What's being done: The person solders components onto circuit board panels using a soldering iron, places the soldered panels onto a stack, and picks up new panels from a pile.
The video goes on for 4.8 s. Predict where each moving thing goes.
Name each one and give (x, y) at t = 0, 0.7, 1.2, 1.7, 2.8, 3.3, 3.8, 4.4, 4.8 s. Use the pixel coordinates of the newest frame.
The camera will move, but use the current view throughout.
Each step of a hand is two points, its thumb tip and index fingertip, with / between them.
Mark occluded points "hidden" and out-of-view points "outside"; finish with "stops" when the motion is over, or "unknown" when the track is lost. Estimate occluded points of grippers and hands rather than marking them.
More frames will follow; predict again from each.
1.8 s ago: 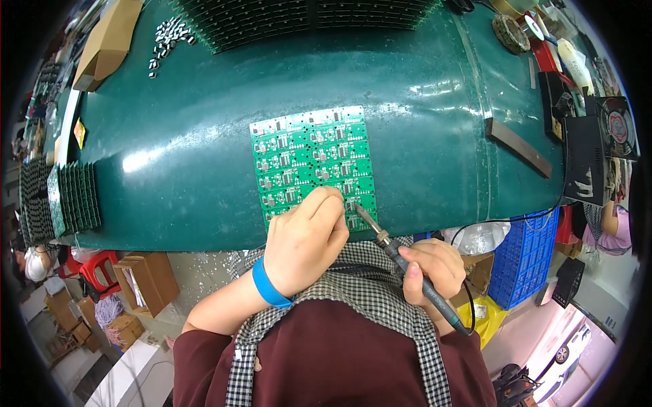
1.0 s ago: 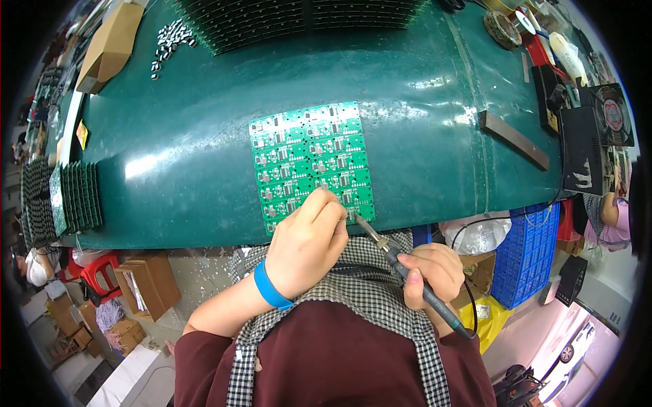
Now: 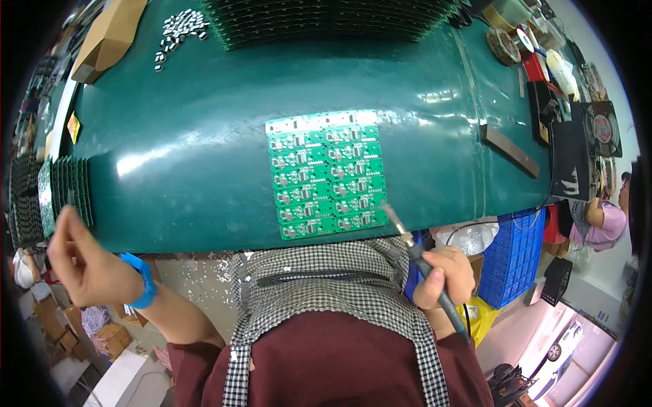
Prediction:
soldering iron: (425, 268) (377, 184) (373, 185) (373, 196) (375, 204) (372, 213) (370, 225) (373, 238) (378, 250)
thin solder wire: (71, 206) (293, 139) (308, 134) (313, 142) (310, 148) (317, 156) (316, 165) (315, 178) (309, 195)
left hand: (67, 215)/(66, 211) (294, 143)/(290, 138) (301, 139)/(298, 135) (306, 149)/(305, 143) (302, 157)/(299, 151) (306, 167)/(305, 160) (307, 175)/(311, 167) (309, 190)/(306, 180) (309, 197)/(306, 192)
right hand: (432, 268)/(429, 252) (373, 178)/(370, 163) (364, 176)/(362, 160) (370, 191)/(367, 177) (370, 198)/(367, 182) (369, 208)/(365, 192) (368, 220)/(363, 204) (373, 234)/(367, 218) (381, 247)/(375, 233)

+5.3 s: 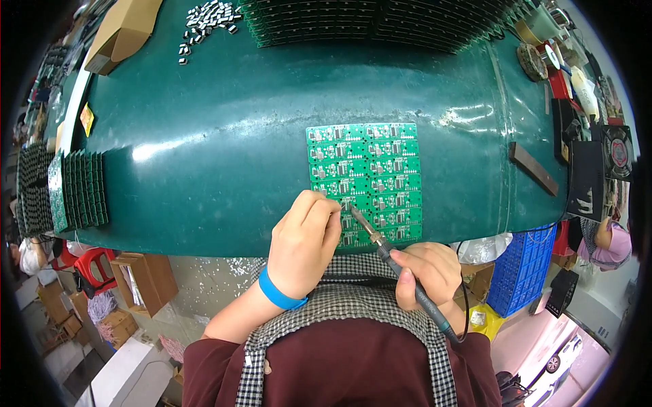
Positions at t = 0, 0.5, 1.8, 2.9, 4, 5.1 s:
soldering iron: (400, 271) (398, 276) (400, 291) (399, 287) (408, 275) (414, 253)
thin solder wire: (342, 207) (345, 210) (349, 228) (339, 227) hidden hidden
left hand: (334, 216)/(334, 209) (338, 217)/(339, 211) (336, 232)/(335, 233) (332, 231)/(328, 231) (320, 212)/(309, 207) (316, 224)/(306, 218)
right hand: (400, 264)/(396, 251) (398, 267)/(395, 255) (400, 283)/(396, 274) (401, 277)/(396, 266) (412, 272)/(406, 258) (420, 260)/(415, 244)

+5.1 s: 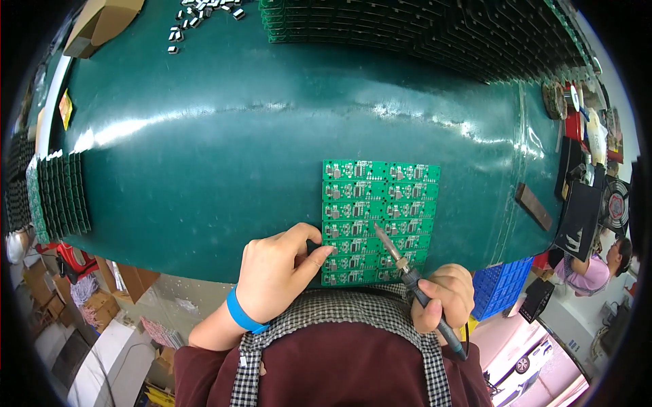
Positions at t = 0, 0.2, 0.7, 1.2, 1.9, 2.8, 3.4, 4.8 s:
soldering iron: (419, 291) (423, 289) (410, 284) (518, 272) (581, 77) (625, 239) (454, 239) (448, 239)
green circuit board panel: (379, 224) (380, 224) (378, 225) (381, 216) (33, 201) (32, 206) stops
green circuit board panel: hidden hidden hidden (558, 14) outside (628, 171) (388, 258) (383, 245)
left hand: (323, 249)/(312, 243) (324, 251)/(312, 243) (323, 252)/(311, 244) (330, 248)/(322, 223) (38, 222)/(37, 212) (35, 222)/(34, 211) (304, 264)/(320, 269) (295, 256)/(319, 251)
right hand: (424, 298)/(421, 282) (429, 295)/(427, 280) (413, 288)/(411, 273) (504, 318)/(534, 258) (570, 61)/(573, 39) (611, 205)/(623, 199) (431, 235)/(437, 239) (429, 229)/(436, 234)

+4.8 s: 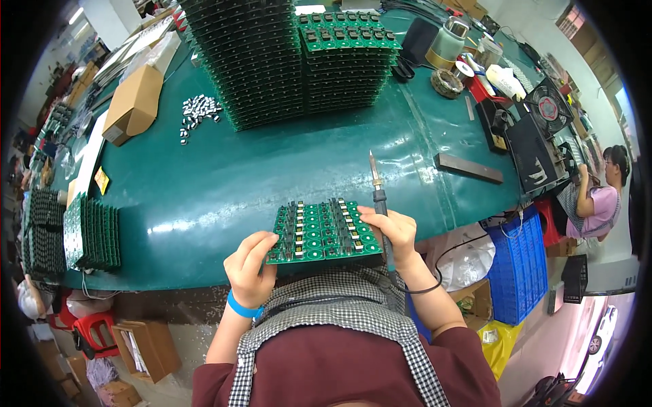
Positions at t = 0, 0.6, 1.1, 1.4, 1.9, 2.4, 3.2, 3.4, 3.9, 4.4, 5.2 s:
soldering iron: (383, 219) (377, 213) (380, 211) (392, 212) (392, 212) (391, 214) (408, 212) (396, 211) (388, 214) (384, 213) (384, 218)
thin solder wire: hidden hidden hidden hidden hidden hidden (182, 201) (337, 186) (334, 189) stops
left hand: (266, 256)/(273, 235) (271, 261)/(278, 242) (268, 258)/(276, 238) (268, 255)/(276, 235) (267, 258)/(273, 235) (273, 256)/(274, 244) (191, 201)/(191, 207) (326, 189)/(324, 182) (323, 195)/(325, 185) (324, 196)/(326, 188) (322, 201)/(323, 192)
right hand: (367, 219)/(367, 216) (365, 227)/(356, 212) (361, 222)/(360, 198) (366, 219)/(374, 199) (367, 217)/(373, 200) (366, 220)/(373, 203) (421, 227)/(406, 194) (388, 220)/(390, 205) (383, 213)/(384, 203) (378, 212)/(379, 202) (379, 216)/(378, 207)

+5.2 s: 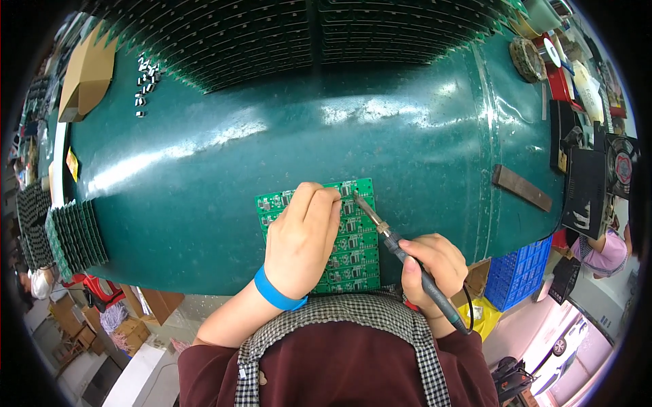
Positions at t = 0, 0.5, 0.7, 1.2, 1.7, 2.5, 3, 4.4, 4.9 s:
soldering iron: (409, 260) (416, 273) (412, 274) (409, 272) (405, 277) (406, 287) (411, 285) (410, 308) (403, 311)
thin solder wire: (343, 197) (346, 217) (347, 213) (346, 212) (348, 211) (350, 223) (347, 223) (353, 250) (356, 250)
left hand: (330, 207)/(333, 198) (334, 225)/(335, 221) (333, 219)/(334, 215) (334, 215)/(335, 212) (336, 221)/(337, 214) (338, 231)/(342, 226) (335, 229)/(339, 223) (339, 254)/(341, 252) (344, 259)/(348, 256)
right hand: (403, 253)/(406, 242) (414, 271)/(417, 256) (406, 266)/(408, 255) (403, 262)/(404, 252) (399, 269)/(402, 258) (401, 277)/(400, 268) (405, 277)/(406, 267) (411, 303)/(409, 293) (401, 305)/(400, 296)

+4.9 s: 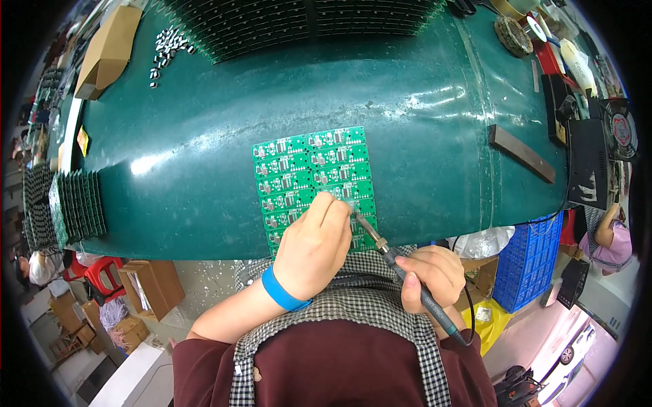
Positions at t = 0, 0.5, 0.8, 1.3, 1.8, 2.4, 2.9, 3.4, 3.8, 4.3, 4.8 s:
soldering iron: (405, 276) (411, 286) (408, 287) (413, 294) (407, 299) (431, 296) (407, 318) (403, 318) (437, 286) (357, 220) (346, 212)
thin solder wire: (352, 211) (351, 220) (350, 222) (353, 234) (354, 233) (237, 221) (219, 180) (277, 224) (122, 168) (263, 170) (278, 161)
left hand: (341, 222)/(344, 216) (340, 229)/(339, 225) (341, 232)/(341, 228) (341, 236)/(341, 234) (342, 242)/(345, 239) (228, 222)/(222, 224) (211, 183)/(210, 184) (269, 226)/(268, 223) (118, 175)/(119, 168) (268, 173)/(262, 166) (270, 169)/(265, 163)
right hand: (403, 269)/(401, 258) (409, 279)/(407, 269) (405, 278)/(402, 268) (414, 289)/(411, 279) (406, 290)/(402, 282) (436, 299)/(434, 283) (415, 331)/(415, 310) (405, 320)/(407, 304) (438, 298)/(452, 276) (356, 220)/(361, 201) (342, 207)/(344, 193)

